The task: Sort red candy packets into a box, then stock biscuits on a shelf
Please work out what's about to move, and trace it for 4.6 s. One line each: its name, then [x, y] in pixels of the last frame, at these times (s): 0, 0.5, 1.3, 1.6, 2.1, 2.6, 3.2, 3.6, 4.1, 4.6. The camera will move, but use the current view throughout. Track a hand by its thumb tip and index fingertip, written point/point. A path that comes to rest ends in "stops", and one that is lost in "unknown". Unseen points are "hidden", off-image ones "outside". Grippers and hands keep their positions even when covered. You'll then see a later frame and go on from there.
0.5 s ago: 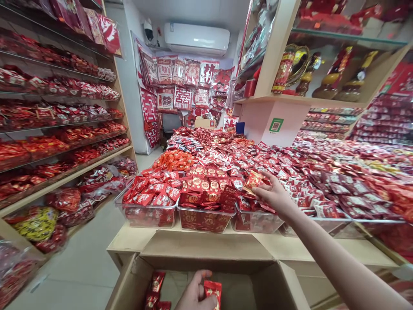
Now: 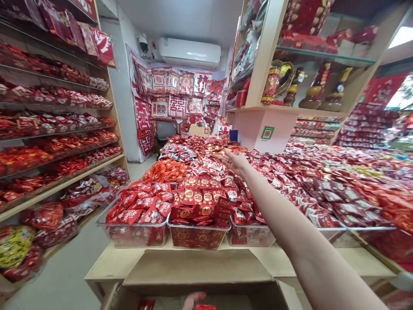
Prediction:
red candy packet with gold emblem: outside [203, 304] [208, 309] [212, 298] outside outside outside outside outside [205, 186]
right hand: [223, 156]/[229, 150] outside/[202, 288] outside [218, 309]/[221, 289] outside outside [225, 306]/[223, 309] outside/[220, 297] outside/[219, 306] [208, 185]/[206, 178]

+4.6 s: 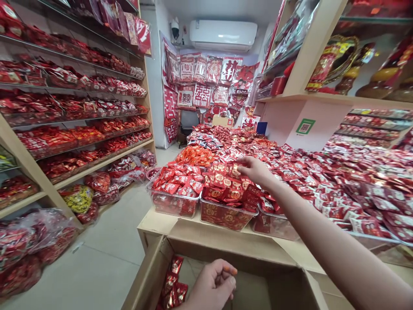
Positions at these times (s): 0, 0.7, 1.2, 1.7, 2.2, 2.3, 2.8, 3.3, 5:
red candy packet with gold emblem: hidden hidden hidden outside [237, 267] [240, 276] [244, 281] [253, 250] hidden
left hand: [235, 282]/[236, 276] outside outside outside [232, 260]/[237, 266] [237, 268]/[238, 272] [240, 274]/[239, 278] [229, 260]/[233, 265] [186, 290]/[192, 271]
right hand: [238, 169]/[236, 163] [237, 176]/[234, 179] unknown

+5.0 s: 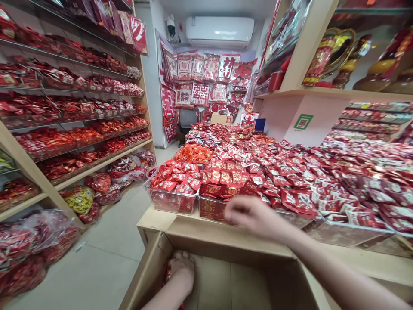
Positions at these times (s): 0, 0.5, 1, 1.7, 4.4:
red candy packet with gold emblem: hidden hidden [211, 297] [232, 261] hidden
left hand: [186, 283]/[191, 265] [181, 304]/[190, 265] [218, 263]/[213, 279] [234, 260]/[240, 270] outside/[216, 297]
right hand: [230, 217]/[227, 220] outside [214, 296]/[217, 299] [240, 255]/[238, 258] [221, 298]/[220, 284]

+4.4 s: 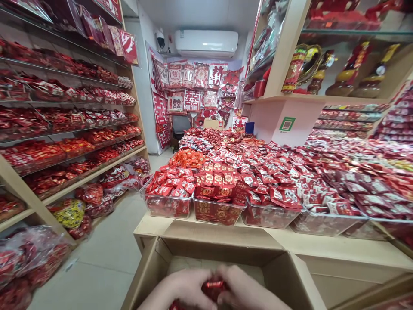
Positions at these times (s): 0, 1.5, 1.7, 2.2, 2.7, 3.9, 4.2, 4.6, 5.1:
red candy packet with gold emblem: [214, 288] [228, 263] [227, 256] [231, 270] [237, 258] [208, 186] stops
left hand: outside/[216, 298] [229, 256]/[229, 254] [229, 255]/[226, 246] [229, 256]/[229, 242] [202, 191]/[206, 189] [202, 192]/[205, 178] [202, 192]/[208, 181] [204, 192]/[204, 193] [204, 190]/[203, 192]
right hand: [220, 296]/[219, 283] [234, 259]/[232, 260] [234, 257]/[233, 259] [236, 261]/[235, 262] [245, 254]/[244, 256] [211, 189]/[210, 186] [211, 195]/[212, 192] stops

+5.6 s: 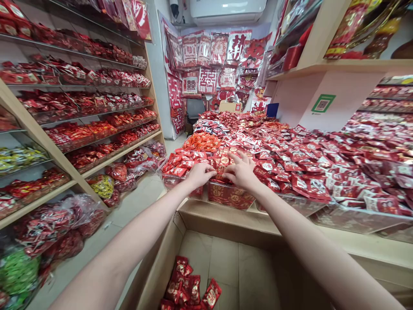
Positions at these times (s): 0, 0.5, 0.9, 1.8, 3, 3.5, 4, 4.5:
red candy packet with gold emblem: [212, 294] [212, 294] [212, 294] [212, 294] [212, 294] [212, 294] [220, 277] [228, 261]
left hand: [217, 173]/[215, 175] [215, 172]/[214, 174] [218, 173]/[215, 173] [236, 184]/[239, 169] [225, 193]/[231, 182] [217, 262]/[219, 264] [215, 286]/[219, 268] [233, 267]/[239, 245]
right hand: [224, 173]/[225, 173] [241, 167]/[238, 167] [244, 179]/[244, 181] [250, 181]/[248, 182] [266, 178]/[261, 165] [233, 261]/[227, 261] [210, 296]/[203, 286] [223, 261]/[224, 268]

